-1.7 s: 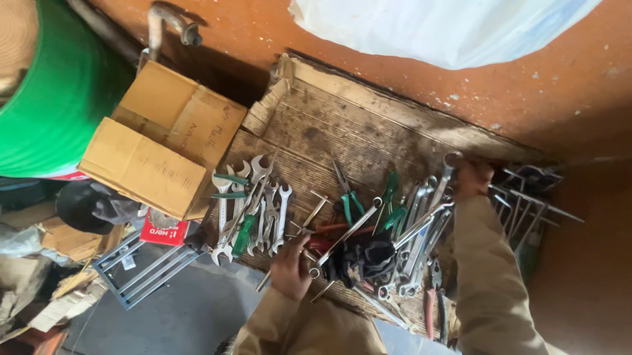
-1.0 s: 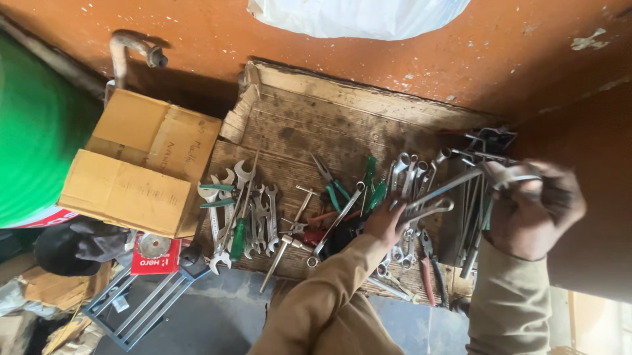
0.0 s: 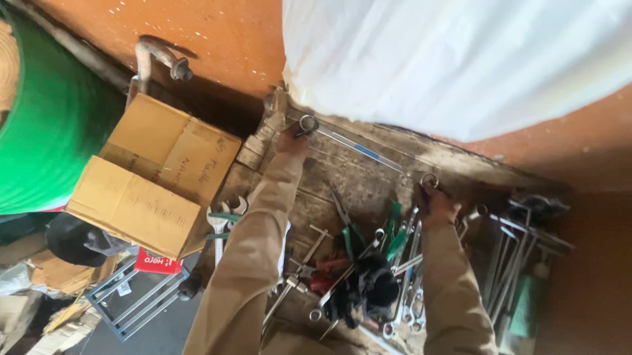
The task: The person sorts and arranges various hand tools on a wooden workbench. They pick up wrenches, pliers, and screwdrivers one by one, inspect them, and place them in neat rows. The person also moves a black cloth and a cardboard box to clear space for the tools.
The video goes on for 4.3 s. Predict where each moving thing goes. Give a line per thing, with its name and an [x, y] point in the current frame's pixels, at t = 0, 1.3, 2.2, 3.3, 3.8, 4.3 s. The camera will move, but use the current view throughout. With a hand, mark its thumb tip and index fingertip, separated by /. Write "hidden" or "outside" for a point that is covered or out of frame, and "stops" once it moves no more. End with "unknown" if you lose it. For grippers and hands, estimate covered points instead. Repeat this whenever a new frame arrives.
large steel ring spanner: [407, 265] [434, 264] [453, 330] hidden hidden [354, 142]
black cloth: [363, 289] [373, 291] [353, 256] [353, 256] [353, 256] [365, 279]
left hand: [306, 133]/[305, 124] [369, 255]/[363, 243] [420, 269]/[426, 257] [315, 111]/[315, 109] [314, 137]/[313, 136] [345, 272]/[342, 268]
right hand: [428, 183]/[432, 180] [395, 303]/[419, 299] outside/[454, 339] [413, 144]/[413, 138] [435, 212]/[437, 210] [421, 286]/[436, 290]

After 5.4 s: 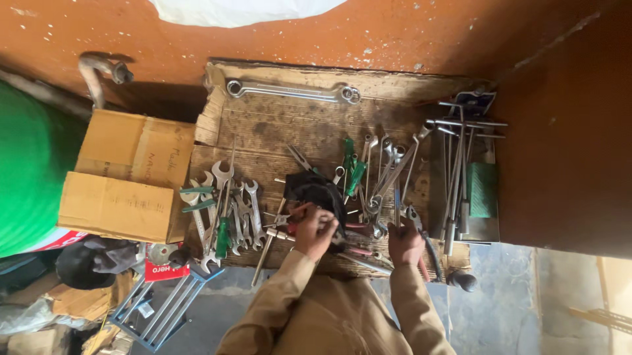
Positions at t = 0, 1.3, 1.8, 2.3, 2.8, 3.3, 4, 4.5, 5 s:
long offset ring spanner: [410, 168] [410, 168] [412, 162] [351, 196] [296, 105] [291, 97] [284, 85] stops
medium chrome ring spanner: [397, 192] [384, 197] [372, 180] [370, 190] stops
medium steel ring spanner: hidden [388, 177] [388, 177] [388, 177] [388, 177] [388, 177] [388, 177] [388, 177] [413, 197]
left hand: [336, 220]/[331, 215] [356, 227]/[355, 218] [371, 219]/[364, 207] [287, 135]/[290, 123] [232, 75]/[233, 77] [235, 79]/[230, 74] [233, 95]/[220, 74] [333, 229]/[322, 194] [302, 221]/[277, 202]
right hand: [393, 227]/[401, 221] [371, 251]/[370, 248] [388, 199]/[402, 202] [379, 219]/[364, 216] [340, 98]/[341, 84] [332, 76]/[339, 61] [350, 116]/[362, 102] [374, 213]/[382, 202] [397, 227]/[401, 216]

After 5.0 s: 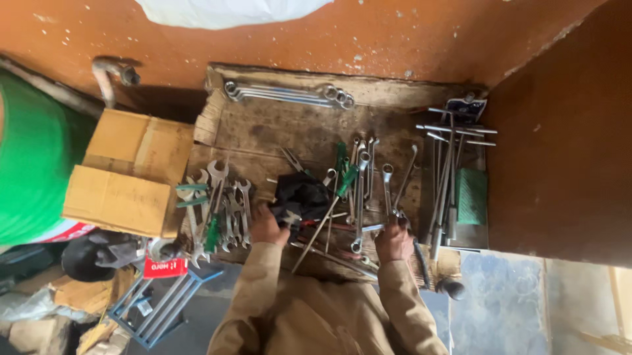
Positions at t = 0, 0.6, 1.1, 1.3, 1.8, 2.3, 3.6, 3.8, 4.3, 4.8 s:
medium steel ring spanner: [388, 197] [358, 217] [290, 113] [287, 96] [306, 93] [292, 95] hidden hidden hidden hidden
long green-handled screwdriver: [346, 183] [346, 183] [346, 183] [346, 183] [346, 183] [350, 176] [339, 168] stops
left hand: [288, 219]/[265, 200] [351, 206]/[351, 200] [263, 118]/[261, 115] [250, 113]/[255, 108] [243, 101]/[241, 100] [337, 189]/[333, 178] [250, 97]/[243, 91] [252, 96]/[246, 90] [244, 99]/[237, 94] [237, 95]/[232, 90]
right hand: [384, 230]/[388, 220] [367, 234]/[357, 215] [350, 138]/[349, 128] [342, 116]/[343, 109] [342, 105]/[346, 101] [357, 224]/[368, 209] [329, 116]/[331, 110] [327, 117]/[329, 110] [327, 119]/[332, 111] [313, 110]/[320, 100]

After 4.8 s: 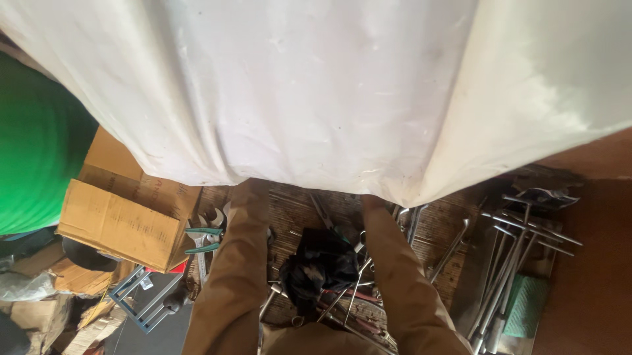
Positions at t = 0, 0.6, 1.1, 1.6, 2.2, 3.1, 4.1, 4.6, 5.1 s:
medium chrome ring spanner: hidden hidden hidden hidden hidden hidden [336, 160] [327, 156] [322, 154]
left hand: [268, 128]/[262, 118] [263, 129]/[259, 119] [261, 130]/[258, 119] [268, 130]/[268, 119] [234, 112]/[245, 96] [245, 118]/[251, 104] [282, 148]/[278, 135] [272, 147]/[268, 135] [268, 147]/[261, 136]
right hand: [355, 167]/[365, 155] [370, 177]/[386, 168] [363, 181]/[382, 168] [353, 200]/[368, 185] [379, 170]/[393, 170] [387, 177]/[390, 173] [397, 184]/[398, 177] [386, 181]/[386, 173] [384, 175]/[381, 171]

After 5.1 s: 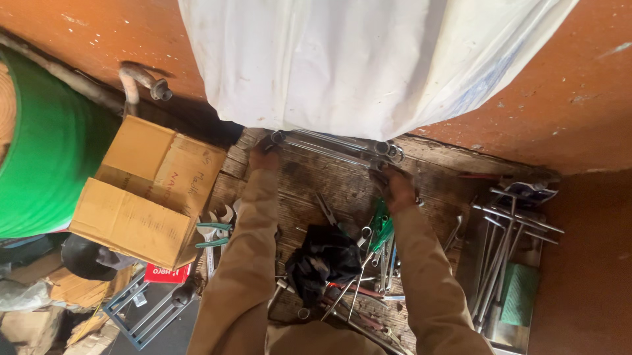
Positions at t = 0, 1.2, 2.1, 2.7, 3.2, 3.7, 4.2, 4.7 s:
slim offset ring spanner: [452, 235] [460, 270] [373, 302] [394, 289] [462, 315] outside stops
short chrome ring spanner: hidden [405, 267] [405, 267] [405, 267] [405, 267] [404, 248] [407, 245] [383, 262]
long green-handled screwdriver: [381, 237] [369, 238] [381, 247] [381, 247] [383, 248] [331, 232] [337, 229] [339, 235]
left hand: [279, 146]/[273, 137] [356, 271]/[361, 256] [334, 233]/[337, 228] [350, 233]/[352, 230] [370, 279]/[367, 264] [333, 259]/[326, 248] [349, 267]/[352, 248] [385, 280]/[383, 278]
right hand: [385, 168]/[382, 165] [427, 271]/[439, 280] [392, 292]/[389, 274] [413, 286]/[411, 275] [430, 289]/[445, 290] [391, 259]/[398, 254] [386, 262]/[404, 259] [388, 298]/[389, 290]

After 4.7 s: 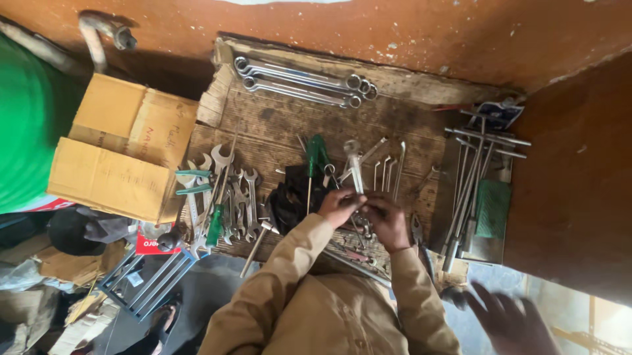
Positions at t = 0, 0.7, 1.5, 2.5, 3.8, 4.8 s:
short chrome ring spanner: [357, 177] [344, 192] [334, 196] [351, 199] [344, 224] [333, 204]
left hand: [363, 200]/[362, 200] [345, 202]/[351, 189] [334, 201]/[339, 191] [351, 214]/[355, 199] [321, 213]/[319, 205] [281, 186]/[281, 182]
right hand: [365, 210]/[365, 202] [388, 208]/[395, 202] [392, 209]/[404, 196] [361, 224]/[362, 215] [370, 193]/[373, 184] [380, 224]/[380, 213]

